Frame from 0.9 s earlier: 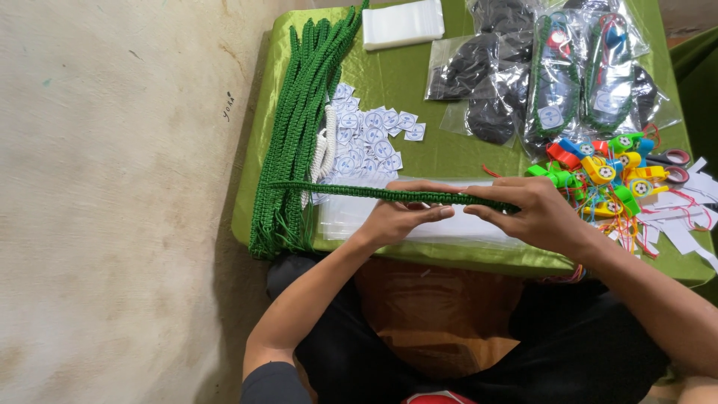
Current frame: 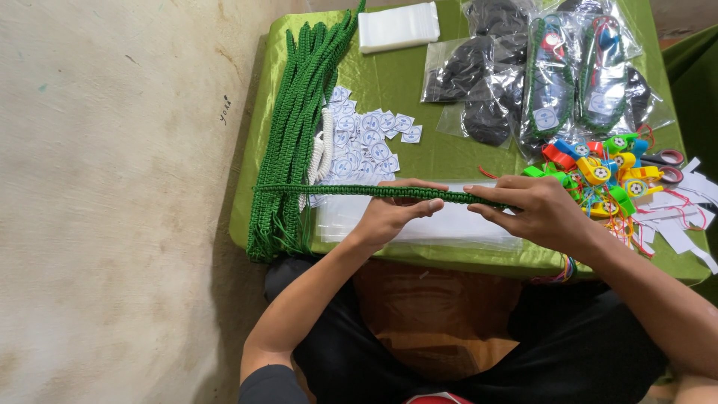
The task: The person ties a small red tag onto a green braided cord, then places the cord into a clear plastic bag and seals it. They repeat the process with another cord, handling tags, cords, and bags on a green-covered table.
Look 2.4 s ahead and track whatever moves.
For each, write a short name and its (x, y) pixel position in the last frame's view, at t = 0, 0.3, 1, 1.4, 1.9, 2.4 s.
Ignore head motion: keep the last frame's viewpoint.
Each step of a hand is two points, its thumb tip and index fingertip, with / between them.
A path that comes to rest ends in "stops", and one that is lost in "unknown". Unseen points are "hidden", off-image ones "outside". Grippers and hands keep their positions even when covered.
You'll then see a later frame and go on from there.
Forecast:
left hand: (445, 202)/(446, 183) (444, 205)/(444, 187) (435, 192)/(431, 202) (432, 189)/(433, 199) (449, 206)/(448, 181) (435, 188)/(442, 186)

